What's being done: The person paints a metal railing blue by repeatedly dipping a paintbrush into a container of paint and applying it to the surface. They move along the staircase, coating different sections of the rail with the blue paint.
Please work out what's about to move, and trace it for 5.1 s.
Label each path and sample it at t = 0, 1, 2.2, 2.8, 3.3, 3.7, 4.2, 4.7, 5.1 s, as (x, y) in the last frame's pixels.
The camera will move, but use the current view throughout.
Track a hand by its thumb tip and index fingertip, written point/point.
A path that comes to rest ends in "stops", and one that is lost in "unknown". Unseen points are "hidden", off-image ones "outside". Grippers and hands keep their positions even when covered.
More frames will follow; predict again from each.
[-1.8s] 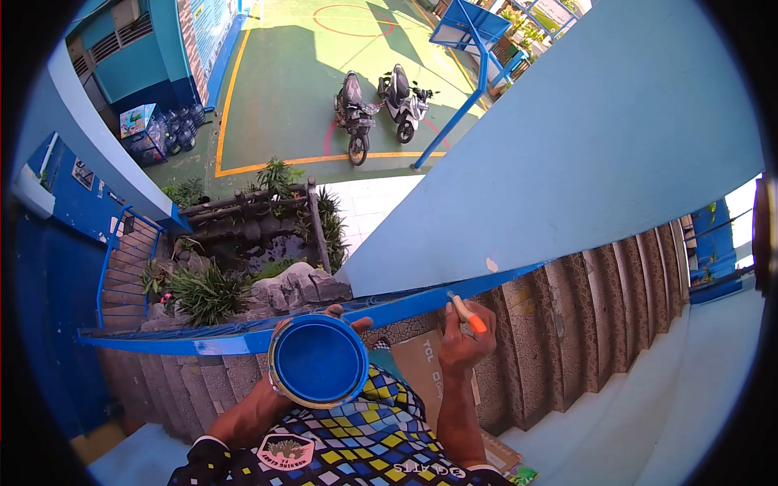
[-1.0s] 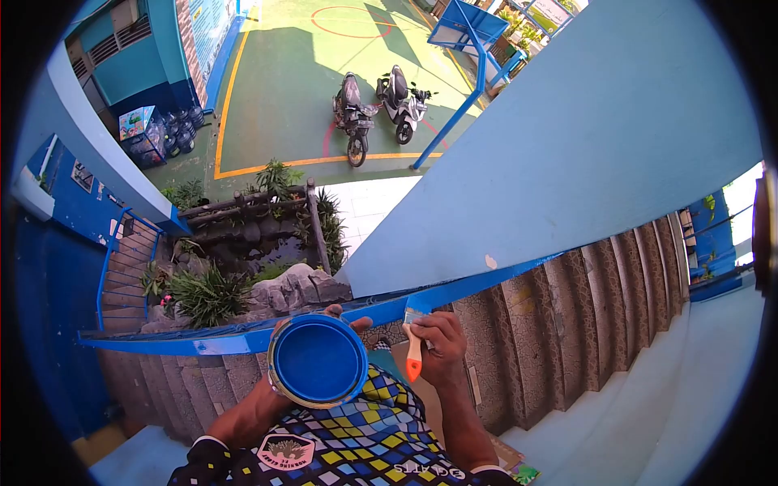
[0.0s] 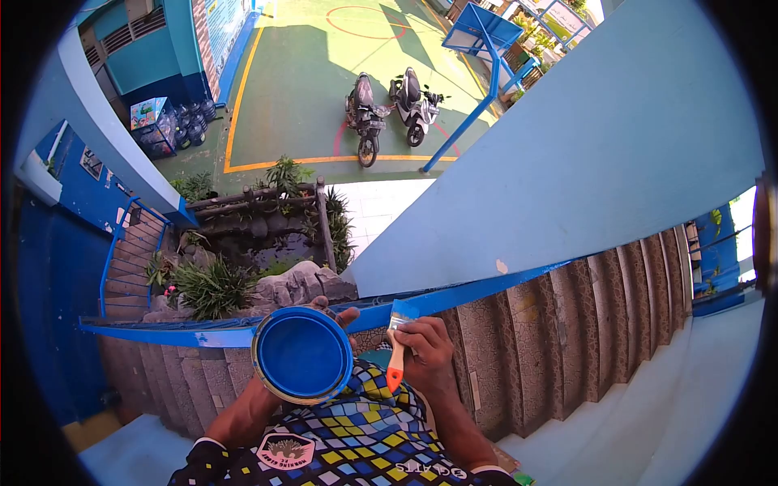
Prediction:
open can of blue paint: (303, 355) (296, 356) (485, 397) (524, 397) (529, 374) (528, 346) (545, 327) stops
paintbrush with orange-tipped wooden handle: (397, 344) (403, 356) (610, 383) (588, 409) (604, 369) (612, 347) (635, 306) (608, 266) (591, 262)
left hand: (273, 312)/(323, 299) (293, 316)/(330, 302) (478, 371)/(510, 372) (513, 377)/(529, 379) (513, 349)/(529, 353) (513, 321)/(529, 327) (530, 301)/(544, 310) (529, 297)/(545, 305) (524, 299)/(539, 306)
right hand: (393, 340)/(401, 335) (392, 352)/(409, 348) (606, 387)/(613, 375) (578, 418)/(585, 405) (594, 372)/(599, 363) (604, 347)/(608, 341) (629, 303)/(634, 300) (603, 265)/(610, 258) (589, 263)/(594, 254)

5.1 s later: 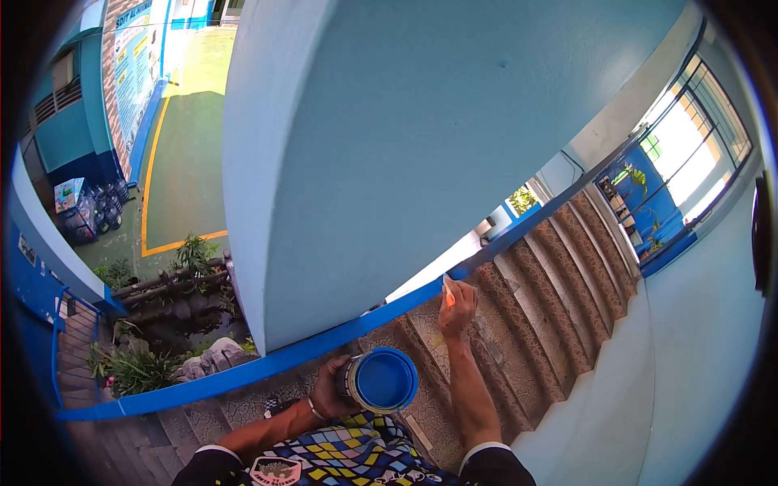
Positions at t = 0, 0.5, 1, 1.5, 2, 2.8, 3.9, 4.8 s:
paintbrush with orange-tipped wooden handle: (447, 289) (461, 277) (437, 294) (442, 290) (435, 292) (491, 262) (446, 276) (442, 268)
left hand: (345, 355)/(373, 359) (338, 359)/(366, 363) (336, 361)/(364, 365) (338, 364)/(365, 366) (337, 363)/(366, 366) (339, 366)/(368, 369) (336, 366)/(364, 368) (335, 371)/(364, 372)
right hand: (446, 291)/(448, 279) (456, 277)/(459, 268) (435, 298)/(429, 288) (439, 296)/(433, 289) (438, 290)/(434, 281) (484, 257)/(491, 251) (438, 278)/(443, 271) (433, 273)/(439, 267)

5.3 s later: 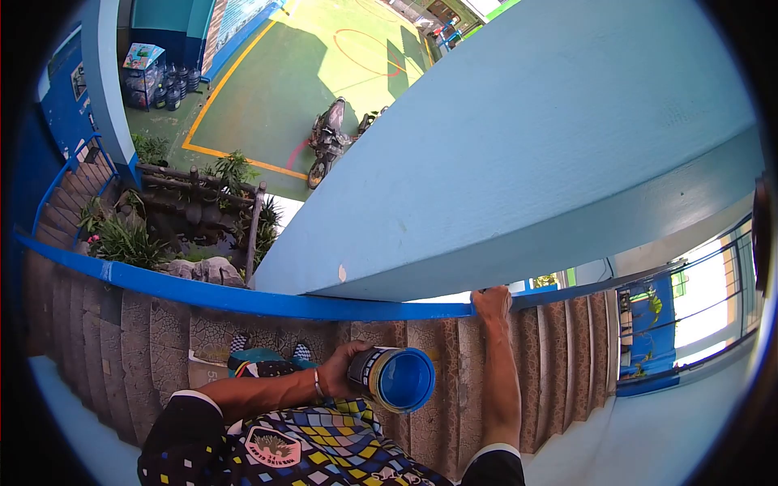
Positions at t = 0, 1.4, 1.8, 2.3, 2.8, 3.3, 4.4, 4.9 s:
open can of blue paint: (396, 379) (392, 380) (390, 379) (387, 382) (384, 370) (398, 365) (453, 364) (461, 361)
paintbrush with orange-tipped wooden handle: (483, 292) (540, 309) (540, 309) (549, 306) (516, 309) (586, 307) (587, 296) (563, 313)
left hand: (368, 345)/(393, 356) (368, 344)/(390, 358) (367, 344)/(389, 360) (367, 348)/(393, 362) (371, 334)/(404, 358) (389, 334)/(415, 357) (452, 342)/(469, 355) (456, 335)/(479, 351)
right hand: (479, 288)/(485, 287) (529, 304)/(537, 301) (541, 305)/(548, 303) (543, 301)/(546, 304) (520, 307)/(524, 301) (580, 302)/(583, 302) (581, 292)/(582, 293) (563, 311)/(568, 306)

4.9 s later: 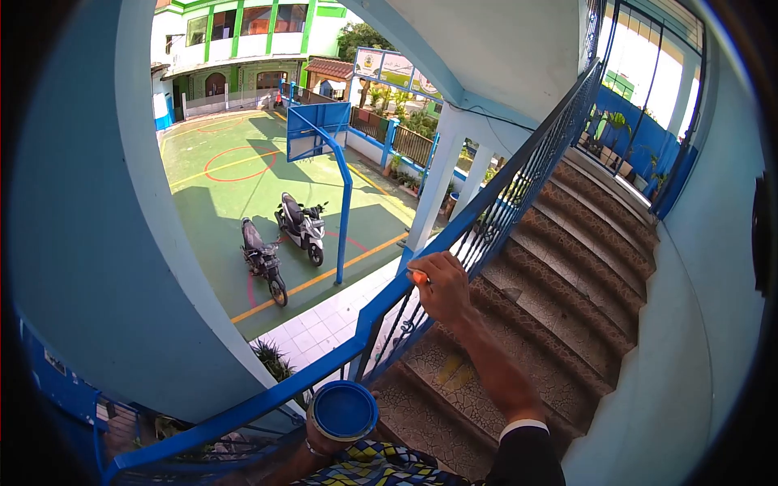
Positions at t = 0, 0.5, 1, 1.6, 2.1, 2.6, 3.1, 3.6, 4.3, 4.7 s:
open can of blue paint: (343, 412) (367, 404) (374, 409) (364, 407) (355, 403) (342, 401) (342, 405) (347, 405) (363, 401) (362, 402)
paintbrush with orange-tipped wooden handle: (417, 276) (403, 361) (376, 393) (415, 388) (449, 307) (456, 214) (418, 248) (368, 305) (434, 237) (461, 213)
left hand: (318, 390)/(358, 389) (334, 385)/(360, 384) (346, 389)/(373, 391) (334, 389)/(366, 390) (325, 385)/(353, 384) (311, 384)/(339, 382) (319, 388)/(340, 386) (325, 387)/(346, 386) (329, 380)/(365, 380) (329, 380)/(366, 380)
right hand: (418, 272)/(416, 263) (386, 371)/(393, 351) (369, 403)/(375, 387) (402, 388)/(413, 381) (454, 306)/(458, 299) (441, 222)/(447, 213) (405, 256)/(410, 250) (369, 304)/(366, 294) (434, 232)/(432, 224) (447, 220)/(451, 214)

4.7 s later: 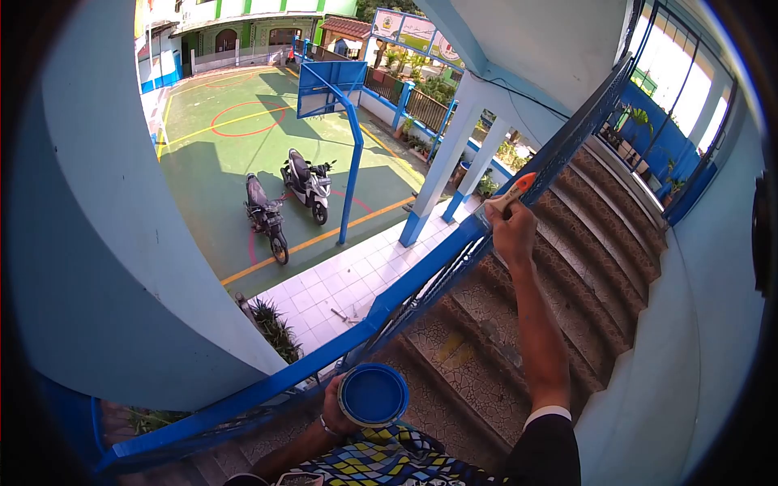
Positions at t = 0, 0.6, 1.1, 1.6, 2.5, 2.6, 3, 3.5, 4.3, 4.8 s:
open can of blue paint: (372, 395) (367, 400) (369, 401) (394, 391) (458, 345) (463, 338) (478, 326) (500, 304) (529, 269) (530, 267)
paintbrush with orange-tipped wooden handle: (502, 202) (438, 306) (373, 401) (451, 363) (538, 161) (553, 147) (498, 208) (549, 140) (545, 150) (561, 125)
left hand: (338, 370)/(377, 372) (338, 380)/(367, 380) (340, 378)/(376, 381) (362, 370)/(395, 370) (431, 330)/(452, 327) (434, 325)/(455, 322) (450, 312)/(471, 312) (472, 289)/(492, 290) (503, 253)/(523, 257) (502, 253)/(522, 256)
right hand: (486, 208)/(491, 202) (415, 320)/(417, 304) (367, 415)/(366, 400) (435, 371)/(440, 356) (530, 166)/(534, 157) (540, 155)/(546, 146) (496, 207)/(499, 195) (546, 144)/(548, 137) (545, 148)/(542, 138) (562, 126)/(561, 118)

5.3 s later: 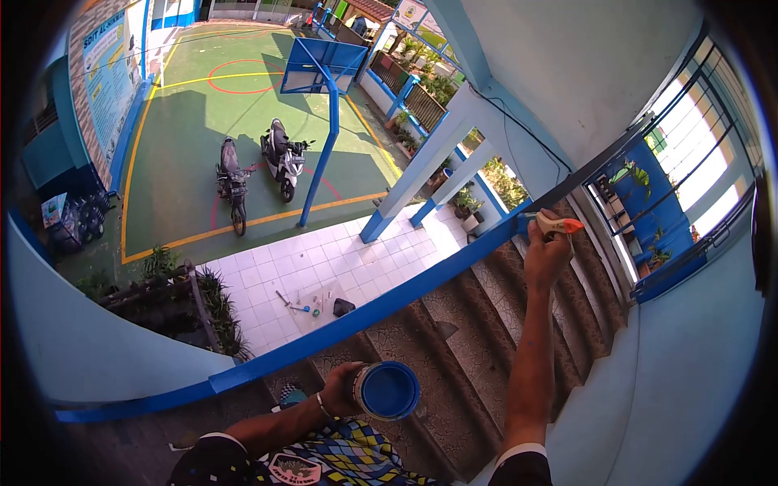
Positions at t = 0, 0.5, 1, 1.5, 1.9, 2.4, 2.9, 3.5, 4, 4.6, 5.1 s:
open can of blue paint: (387, 390) (386, 392) (377, 410) (375, 399) (400, 381) (393, 386) (429, 361) (538, 322) (552, 312) (541, 297) (530, 293)
paintbrush with orange-tipped wooden handle: (547, 225) (509, 245) (332, 370) (428, 299) (326, 376) (552, 223) (536, 249) (597, 296) (601, 289) (608, 274) (591, 180)
left hand: (360, 364)/(380, 374) (359, 368)/(380, 377) (353, 376)/(378, 382) (348, 376)/(367, 383) (357, 367)/(380, 374) (373, 360)/(399, 370) (420, 335)/(440, 348) (526, 306)/(539, 310) (537, 291)/(551, 299) (523, 276)/(536, 284) (511, 272)/(524, 280)
right hand: (524, 227)/(531, 216) (485, 249)/(491, 236) (332, 367)/(321, 348) (409, 303)/(417, 286) (336, 370)/(324, 348) (535, 225)/(541, 217) (528, 250)/(534, 238) (591, 303)/(592, 292) (595, 295)/(595, 284) (605, 271)/(603, 266) (588, 179)/(588, 175)

